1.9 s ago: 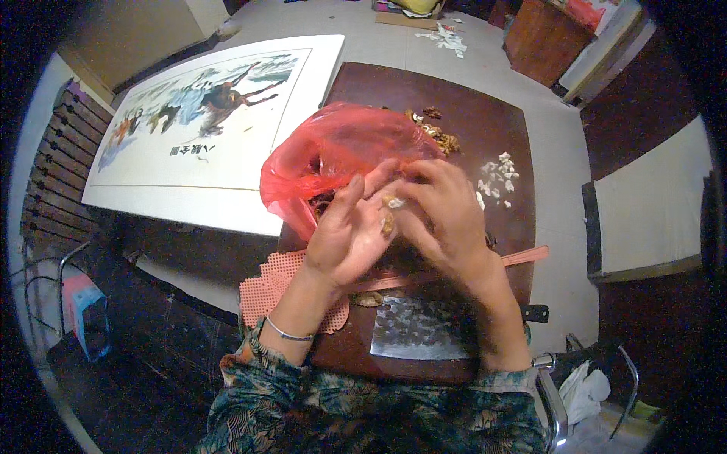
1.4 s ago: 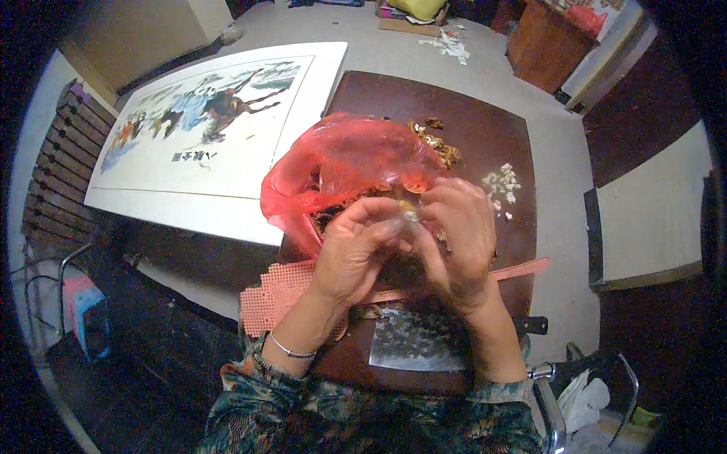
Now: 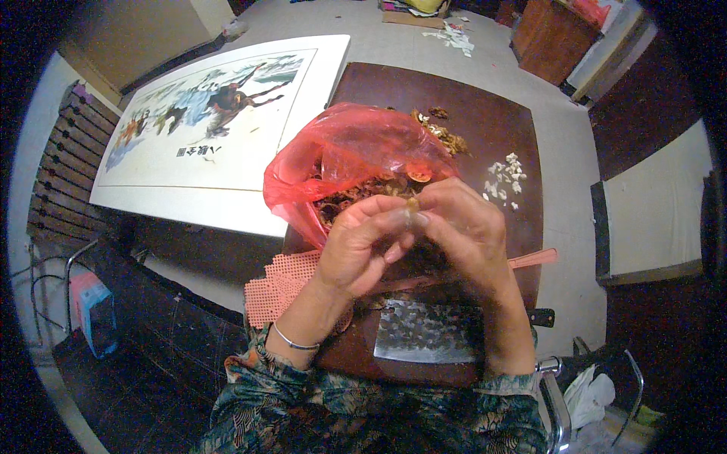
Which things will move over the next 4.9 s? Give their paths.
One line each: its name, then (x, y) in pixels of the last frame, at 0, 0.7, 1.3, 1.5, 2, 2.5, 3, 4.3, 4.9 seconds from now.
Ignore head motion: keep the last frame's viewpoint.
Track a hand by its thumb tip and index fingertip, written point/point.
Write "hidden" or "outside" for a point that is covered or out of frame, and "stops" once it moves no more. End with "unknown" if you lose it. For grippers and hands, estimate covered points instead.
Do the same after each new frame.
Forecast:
left hand: (392, 209)/(407, 204) (393, 207)/(404, 202) (398, 212)/(409, 207) (393, 207)/(405, 201) (396, 207)/(403, 202) (403, 211)/(408, 207) (396, 209)/(404, 206) (399, 211)/(406, 208) (390, 206)/(402, 182)

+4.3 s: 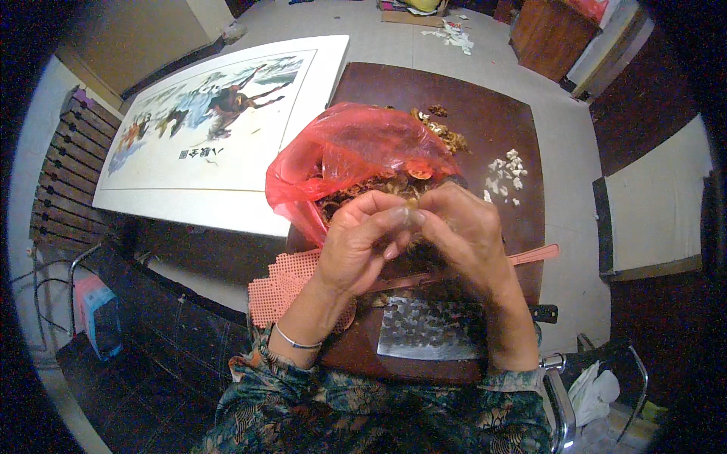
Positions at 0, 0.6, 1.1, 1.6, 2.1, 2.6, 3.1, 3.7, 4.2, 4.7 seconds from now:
left hand: (397, 209)/(404, 205) (388, 203)/(399, 180) (397, 211)/(404, 189) (396, 206)/(405, 189) (401, 211)/(405, 200) (401, 213)/(403, 203) (403, 216)/(405, 206) (406, 219)/(411, 208) (405, 216)/(411, 208) (397, 208)/(397, 196)

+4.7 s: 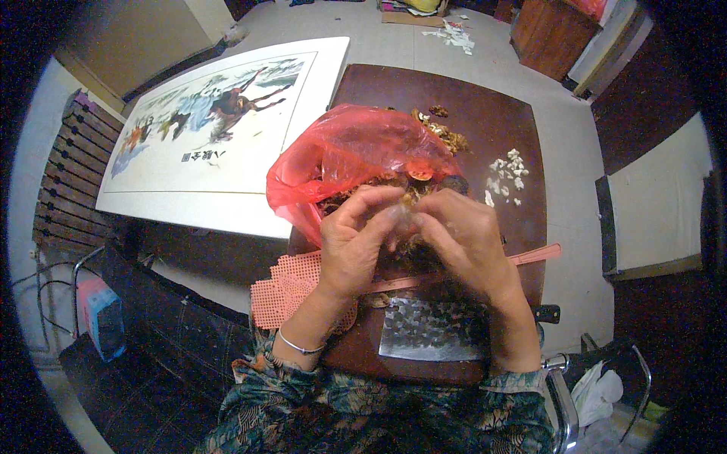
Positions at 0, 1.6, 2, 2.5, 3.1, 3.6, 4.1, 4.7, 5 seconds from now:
left hand: (398, 210)/(399, 197) (393, 203)/(396, 184) (395, 207)/(400, 199) (389, 203)/(399, 193) (395, 203)/(402, 194) (388, 200)/(400, 194) (397, 205)/(397, 186) (399, 204)/(406, 198) (386, 199)/(397, 194)
right hand: (421, 219)/(420, 211) (415, 217)/(417, 200) (415, 220)/(411, 211) (418, 212)/(408, 208) (420, 210)/(414, 207) (435, 200)/(430, 195) (413, 212)/(416, 197) (423, 210)/(427, 205) (432, 200)/(436, 197)

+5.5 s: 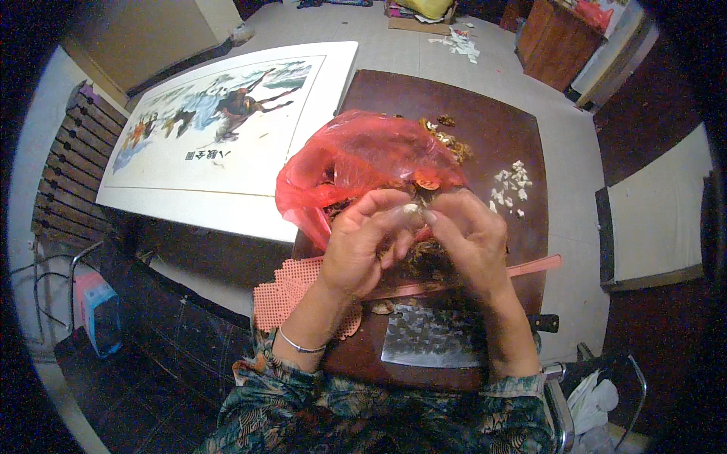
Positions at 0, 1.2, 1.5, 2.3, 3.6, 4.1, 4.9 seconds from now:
left hand: (396, 207)/(405, 197) (408, 220)/(403, 204) (405, 226)/(405, 211) (408, 221)/(406, 209) (404, 231)/(409, 214) (404, 219)/(402, 208) (401, 218)/(399, 195)

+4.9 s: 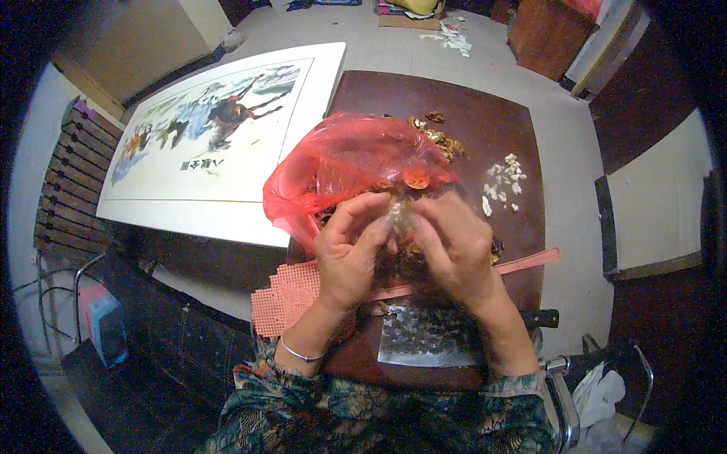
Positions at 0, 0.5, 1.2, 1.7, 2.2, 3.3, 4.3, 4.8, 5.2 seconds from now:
left hand: (389, 219)/(385, 196) (398, 225)/(398, 206) (400, 238)/(408, 223) (407, 243)/(415, 228) (395, 236)/(394, 214) (400, 229)/(402, 212) (399, 231)/(397, 212) (397, 224)/(392, 211) (381, 210)/(388, 210)
right hand: (417, 219)/(418, 208) (418, 223)/(422, 215) (444, 197)/(443, 194) (432, 200)/(429, 191) (428, 209)/(425, 198) (412, 230)/(416, 217) (415, 228)/(418, 217) (411, 228)/(416, 219) (420, 222)/(424, 212)

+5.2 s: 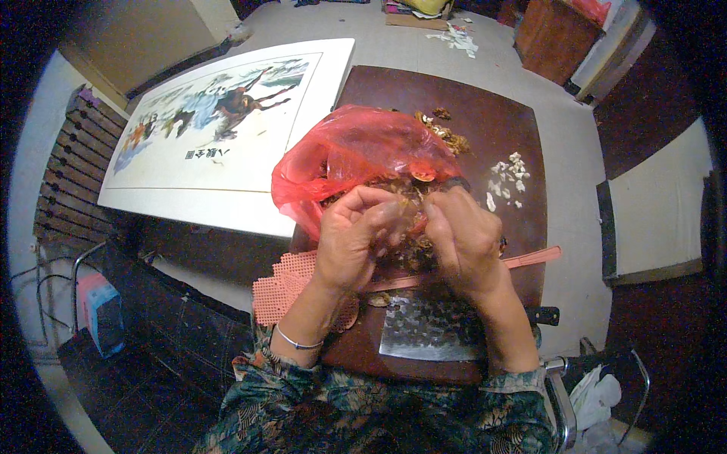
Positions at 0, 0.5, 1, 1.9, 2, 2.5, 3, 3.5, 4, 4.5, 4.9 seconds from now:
left hand: (388, 201)/(393, 202) (397, 209)/(396, 203) (397, 207)/(395, 203) (393, 206)/(392, 198) (397, 208)/(394, 197) (404, 212)/(402, 200) (386, 205)/(397, 197) (393, 208)/(399, 203) (396, 209)/(399, 206) (387, 201)/(393, 198) (400, 212)/(402, 200)

